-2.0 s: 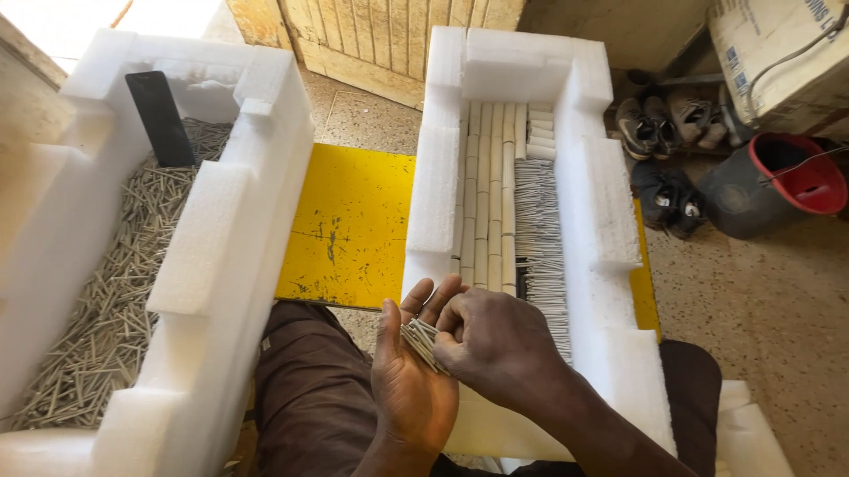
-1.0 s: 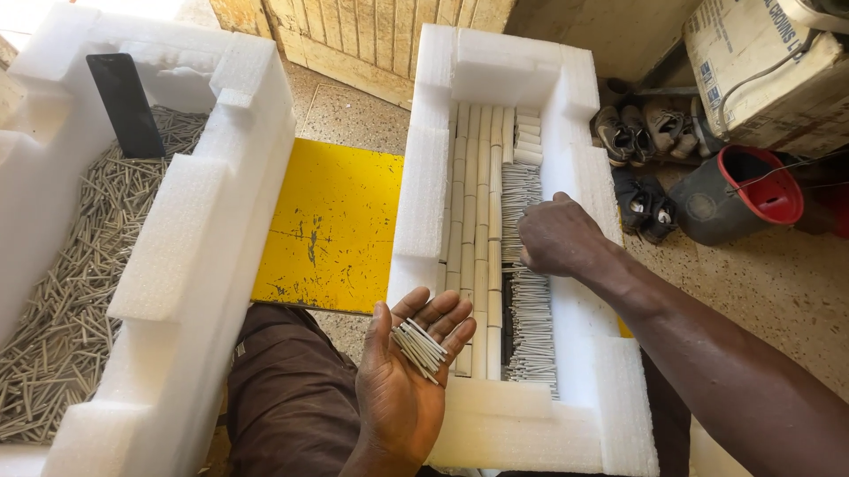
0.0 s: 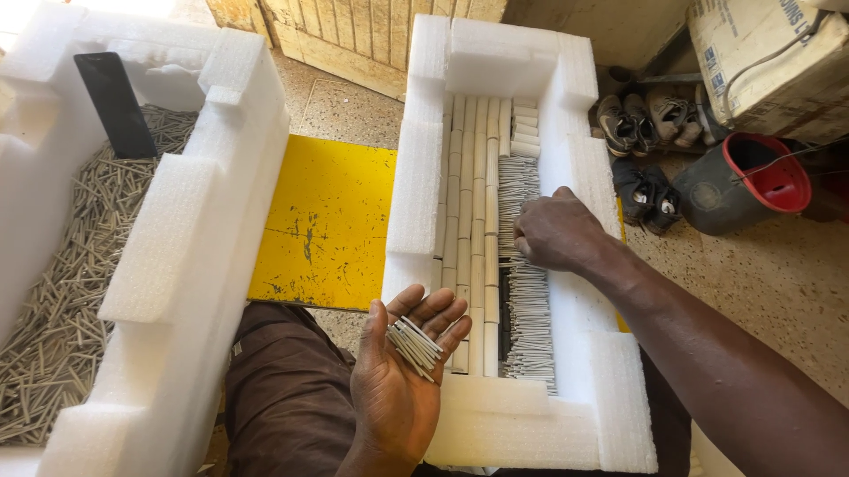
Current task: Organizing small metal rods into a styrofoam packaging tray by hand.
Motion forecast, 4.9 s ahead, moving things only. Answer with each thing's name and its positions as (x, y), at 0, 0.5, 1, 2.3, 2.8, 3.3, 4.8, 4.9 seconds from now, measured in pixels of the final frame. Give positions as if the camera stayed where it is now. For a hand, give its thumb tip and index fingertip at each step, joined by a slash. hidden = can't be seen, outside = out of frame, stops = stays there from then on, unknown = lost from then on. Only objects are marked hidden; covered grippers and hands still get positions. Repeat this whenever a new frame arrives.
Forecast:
left hand: (370, 308)/(419, 288) (344, 313)/(417, 275) (356, 311)/(413, 273) (370, 304)/(419, 277) (353, 308)/(419, 271) (357, 312)/(415, 273) (365, 304)/(419, 276) (366, 303)/(420, 276)
right hand: (519, 241)/(534, 256) (465, 323)/(463, 326) (442, 359)/(448, 359) (538, 241)/(545, 239) (474, 299)/(478, 305) (438, 356)/(445, 360) (528, 248)/(528, 241) (533, 243)/(534, 248)

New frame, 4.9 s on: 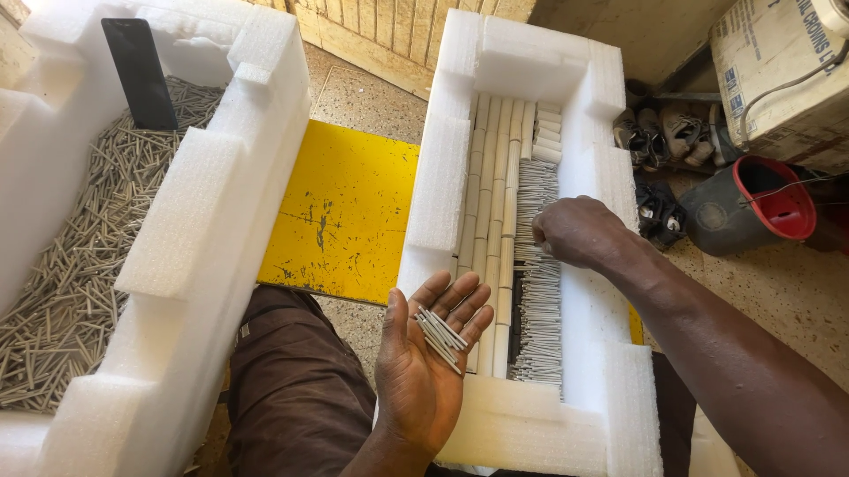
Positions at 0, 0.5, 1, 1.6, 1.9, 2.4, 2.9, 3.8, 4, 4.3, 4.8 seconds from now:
left hand: (389, 298)/(443, 275) (386, 299)/(442, 276) (363, 308)/(440, 271) (392, 305)/(442, 277) (409, 303)/(455, 284) (410, 299)/(450, 281) (415, 299)/(453, 283) (420, 301)/(456, 279) (422, 300)/(455, 279) (431, 303)/(455, 281) (436, 305)/(458, 279)
right hand: (550, 251)/(551, 255) (541, 249)/(550, 258) (461, 361)/(457, 327) (472, 336)/(465, 320) (518, 282)/(509, 265) (547, 247)/(558, 249) (551, 224)/(556, 236) (547, 200)/(539, 204) (556, 231)/(562, 229) (565, 219)/(568, 232) (553, 224)/(556, 224)

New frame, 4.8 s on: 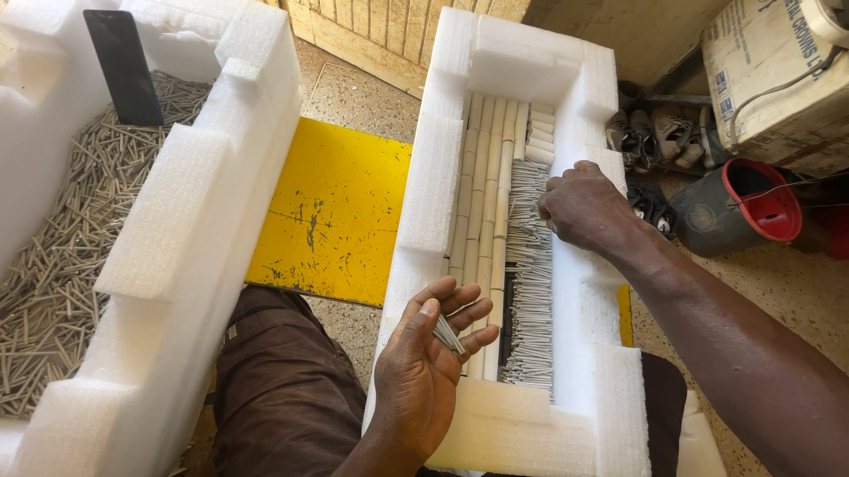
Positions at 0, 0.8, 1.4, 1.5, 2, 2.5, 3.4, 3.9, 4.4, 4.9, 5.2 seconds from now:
left hand: (429, 306)/(451, 280) (430, 307)/(451, 282) (429, 309)/(452, 283) (430, 310)/(453, 283) (430, 311)/(456, 286) (435, 311)/(461, 286) stops
right hand: (546, 225)/(549, 226) (535, 228)/(540, 233) (526, 205)/(523, 202) (528, 204)/(517, 200) (533, 208)/(527, 216) (529, 217)/(518, 213) (557, 218)/(552, 232) (544, 214)/(543, 222) (535, 224)/(529, 221) (552, 211)/(558, 223) (548, 214)/(559, 223)

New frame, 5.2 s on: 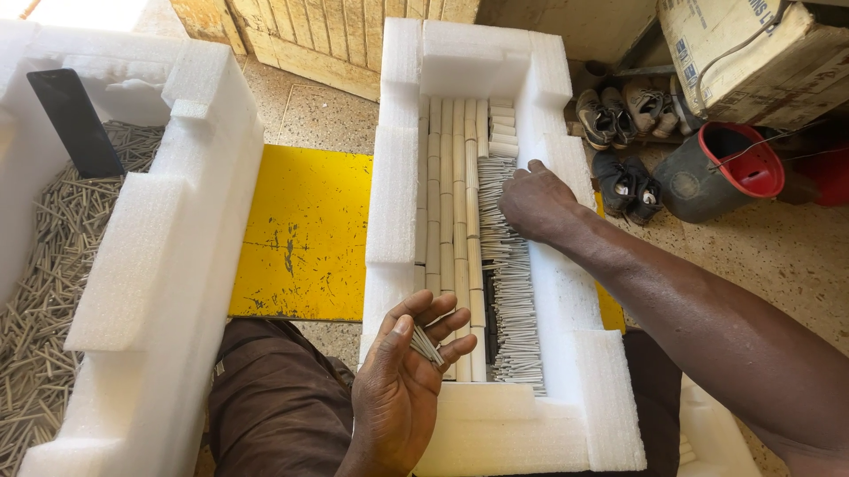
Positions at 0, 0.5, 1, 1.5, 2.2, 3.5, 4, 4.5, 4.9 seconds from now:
right hand: (514, 207)/(527, 214) (515, 204)/(520, 212) (517, 200)/(520, 208) (513, 209)/(519, 215) (499, 217)/(490, 226) (520, 209)/(516, 210) (509, 205)/(517, 216) (511, 207)/(519, 217) (503, 215)/(506, 223)

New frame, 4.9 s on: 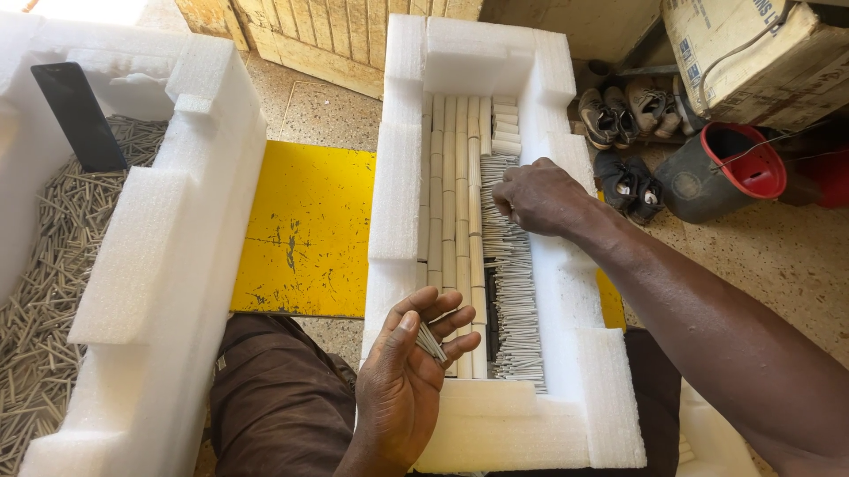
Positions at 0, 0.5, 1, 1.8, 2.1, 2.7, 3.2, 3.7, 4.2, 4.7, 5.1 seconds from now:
handful of small grey metal rods: (431, 341) (431, 339) (433, 338) (431, 337) (428, 338) (428, 335) (432, 328) (432, 335) (427, 343) (441, 348) (453, 358)
left hand: (409, 319)/(431, 290) (409, 316)/(431, 290) (410, 314)/(435, 289) (407, 314)/(432, 286) (406, 314)/(431, 287) (399, 310)/(431, 284) (405, 317)/(422, 275) (417, 330)/(430, 293) (387, 334)/(435, 294) (382, 332)/(440, 281) (425, 327)/(458, 303)
right hand: (509, 211)/(513, 219) (500, 220)/(490, 225) (515, 214)/(489, 224) (512, 204)/(513, 217) (512, 203)/(518, 214) (519, 218)/(518, 217) (449, 352)/(446, 319) (446, 360)/(440, 345) (439, 358)/(435, 337) (452, 357)/(448, 343) (459, 354)/(449, 337)

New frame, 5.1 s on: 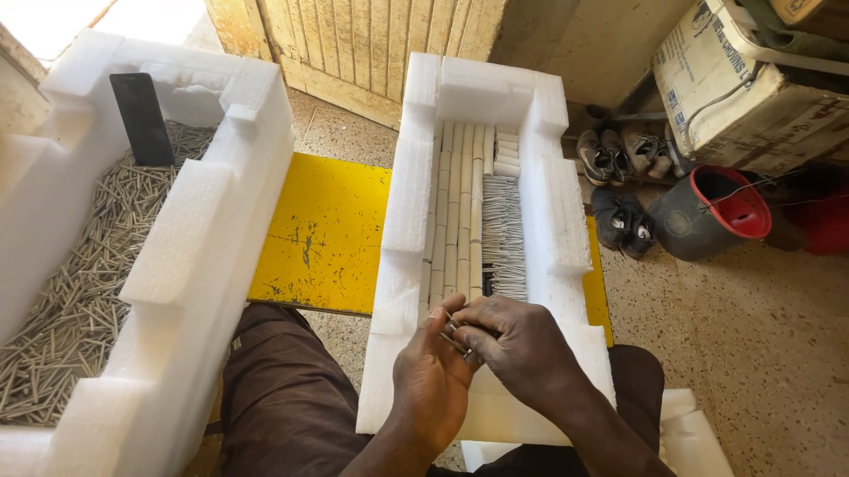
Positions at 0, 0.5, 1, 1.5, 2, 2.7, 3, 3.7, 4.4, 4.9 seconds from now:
left hand: (433, 312)/(463, 296) (431, 314)/(460, 304) (440, 319)/(457, 306) (437, 320)/(455, 302) (427, 312)/(457, 298) (442, 311)/(463, 308) (453, 328)/(461, 305) stops
right hand: (462, 336)/(454, 321) (465, 322)/(458, 319) (474, 343)/(457, 308) (470, 347)/(468, 324) (482, 331)/(476, 317) (485, 331)/(480, 312) (486, 328)/(482, 319) (522, 260)/(531, 263) (513, 258)/(515, 269) (500, 276)/(508, 269)

